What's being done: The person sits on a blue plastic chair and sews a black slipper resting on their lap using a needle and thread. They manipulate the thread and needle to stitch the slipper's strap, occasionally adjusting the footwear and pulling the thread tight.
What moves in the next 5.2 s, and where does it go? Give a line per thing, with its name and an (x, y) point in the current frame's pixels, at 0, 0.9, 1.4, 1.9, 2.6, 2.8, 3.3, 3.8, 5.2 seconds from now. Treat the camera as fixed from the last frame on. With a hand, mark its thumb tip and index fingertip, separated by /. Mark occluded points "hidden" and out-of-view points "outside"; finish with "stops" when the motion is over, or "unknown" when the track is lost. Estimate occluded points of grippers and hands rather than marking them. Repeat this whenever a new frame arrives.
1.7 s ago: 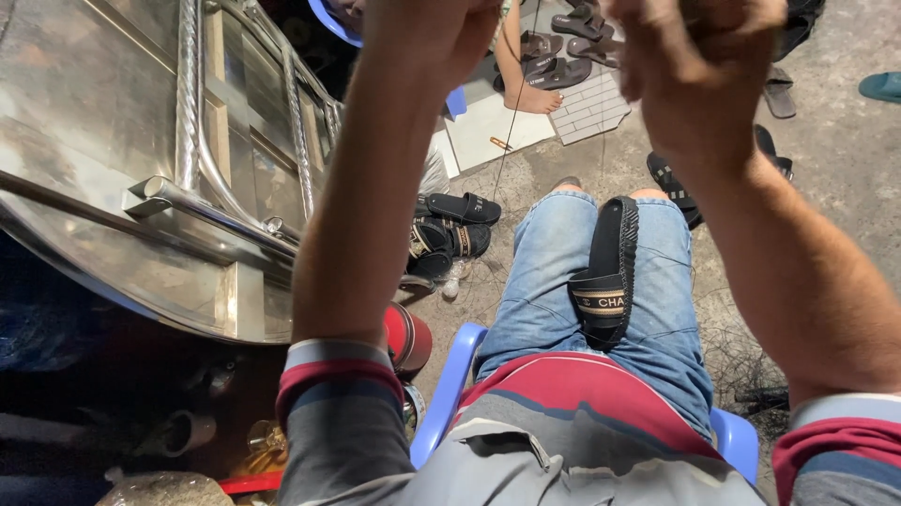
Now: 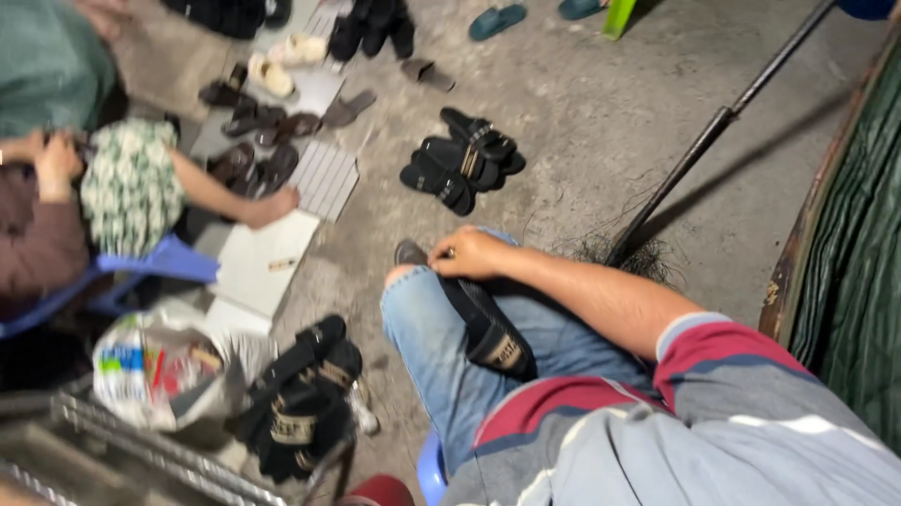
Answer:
black slipper with lettered strap: (486, 326) (486, 330) (503, 352) (476, 338) (461, 319) (471, 323) (482, 322) (482, 331) (475, 339)
brass-handled sewing needle: (445, 253) (445, 256) (437, 292) (441, 259) (447, 269) (445, 261) (468, 262) hidden hidden
right hand: (437, 267)/(435, 262) (430, 274)/(428, 257) (434, 310)/(427, 296) (427, 263)/(428, 266) (426, 290)/(416, 259) (427, 280)/(422, 257) (444, 271)/(436, 247) (422, 276)/(414, 257) (412, 276)/(411, 269)

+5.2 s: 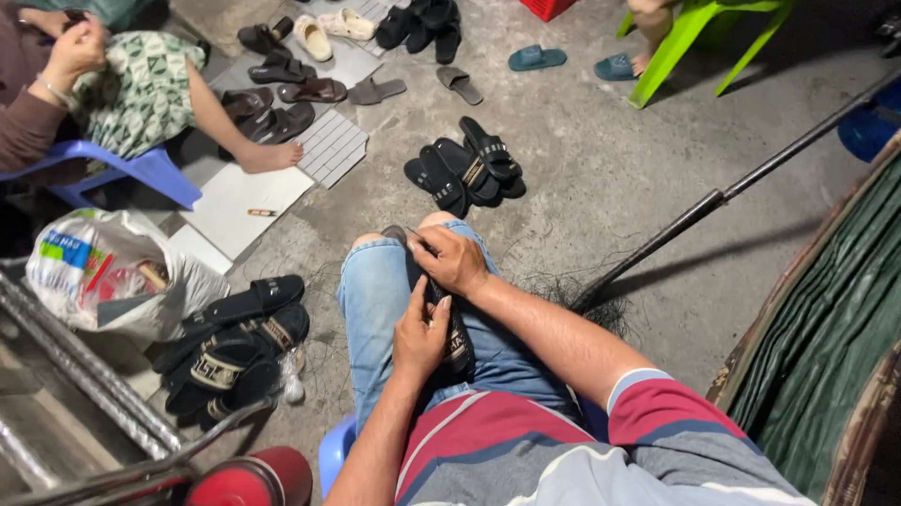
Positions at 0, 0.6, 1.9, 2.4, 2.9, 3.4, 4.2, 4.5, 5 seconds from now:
left hand: (445, 304)/(425, 279) (444, 301)/(422, 274) (439, 304)/(419, 273) (442, 305)/(420, 273) (438, 297)/(415, 269) (434, 304)/(412, 275) (358, 312)/(365, 304) (360, 313)/(350, 285) (380, 285)/(386, 266)

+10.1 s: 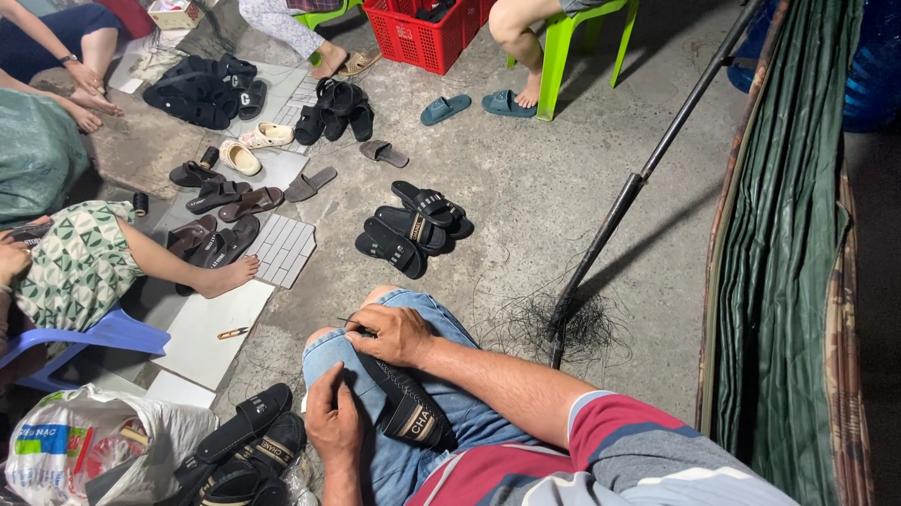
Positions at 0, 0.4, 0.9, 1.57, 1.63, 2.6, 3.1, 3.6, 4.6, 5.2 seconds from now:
black slipper with lettered strap: (407, 402) (405, 402) (405, 398) (378, 414) (374, 409) (383, 406) (389, 404) (391, 401) stops
brass-handled sewing needle: (360, 327) (359, 327) (358, 325) hidden hidden (402, 391) stops
left hand: (342, 386)/(341, 364) (340, 386)/(340, 364) (339, 385)/(341, 364) (390, 426)/(365, 387) (394, 427)/(363, 387) (399, 417)/(382, 400) (398, 410)/(394, 404) (401, 406)/(399, 399) (406, 409)/(405, 403) (389, 404)/(378, 391)
right hand: (351, 335)/(352, 328) (350, 335)/(351, 328) (350, 335)/(351, 328) (384, 349)/(368, 343) (392, 364)/(377, 358) (427, 380)/(405, 386) (428, 383)/(405, 385) (428, 377)/(407, 382) (426, 387)/(415, 382) (422, 390)/(414, 385)

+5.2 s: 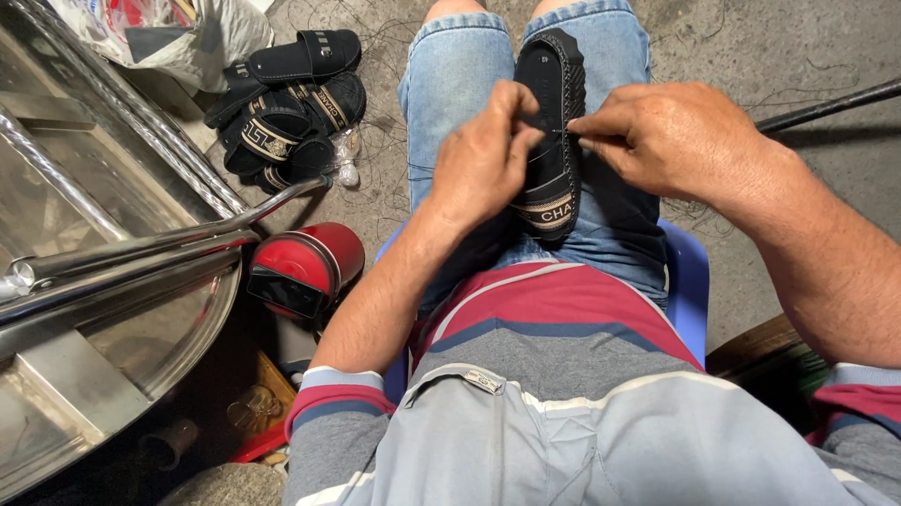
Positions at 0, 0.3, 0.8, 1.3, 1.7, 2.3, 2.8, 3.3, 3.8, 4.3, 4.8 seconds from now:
black slipper with lettered strap: (549, 135) (534, 139) (523, 134) (528, 135) (533, 131) (535, 138) (525, 128) (523, 134) (512, 141) (507, 144) (514, 140)
brass-handled sewing needle: (562, 131) (555, 133) (545, 136) (547, 132) (557, 133) (589, 113) (618, 94) (589, 109) (558, 124) (602, 84) (601, 97)
black sewing thread: (417, 177) (415, 178) (412, 180) (417, 182) (425, 182) (416, 175) (408, 161) (504, 156) (511, 141) (525, 126) (513, 141)
left hand: (535, 138)/(532, 111) (542, 148)/(565, 119) (523, 156)/(508, 151) (534, 160)/(516, 160) (549, 160)/(535, 157) (533, 152)/(565, 108) (512, 138)/(517, 99) (502, 166)/(505, 120) (484, 147)/(491, 126) (488, 148)/(498, 114) (483, 165)/(498, 158)
right hand: (587, 146)/(572, 131) (641, 142)/(601, 112) (590, 146)/(556, 128) (586, 142)/(557, 123) (578, 134)/(568, 122) (597, 152)/(576, 125) (579, 125)/(587, 123) (530, 158)/(518, 147) (533, 142)/(528, 133) (568, 93)/(570, 87) (739, 12)/outside

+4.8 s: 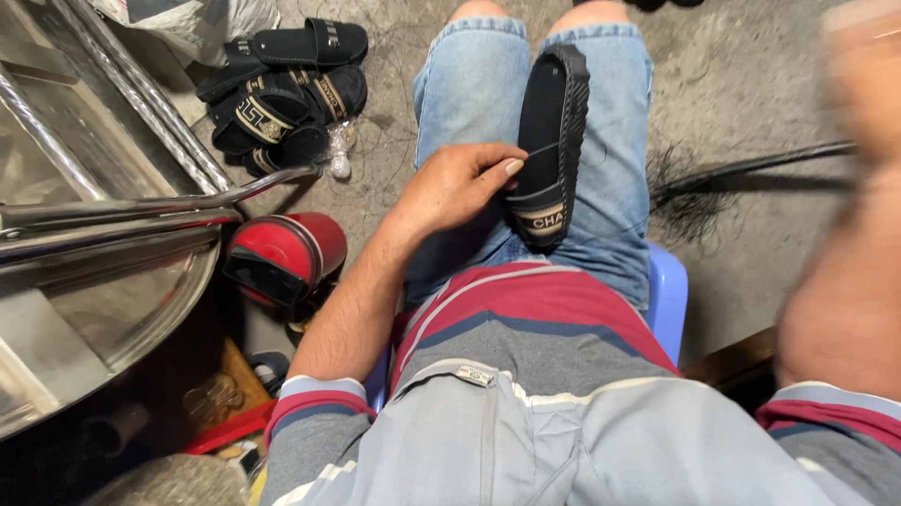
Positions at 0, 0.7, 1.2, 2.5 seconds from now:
black slipper with lettered strap: (546, 146) (550, 153) (555, 156) (570, 150)
brass-handled sewing needle: (635, 116) (627, 131) (648, 113) (596, 149)
black sewing thread: (543, 148) (581, 146) hidden (454, 172)
left hand: (514, 166)/(526, 162) (543, 167)/(553, 132) (550, 145)/(557, 133) (590, 163)/(588, 163)
right hand: (767, 56)/(739, 19) (599, 144)/(585, 133) (618, 129)/(607, 92) (625, 160)/(601, 144)

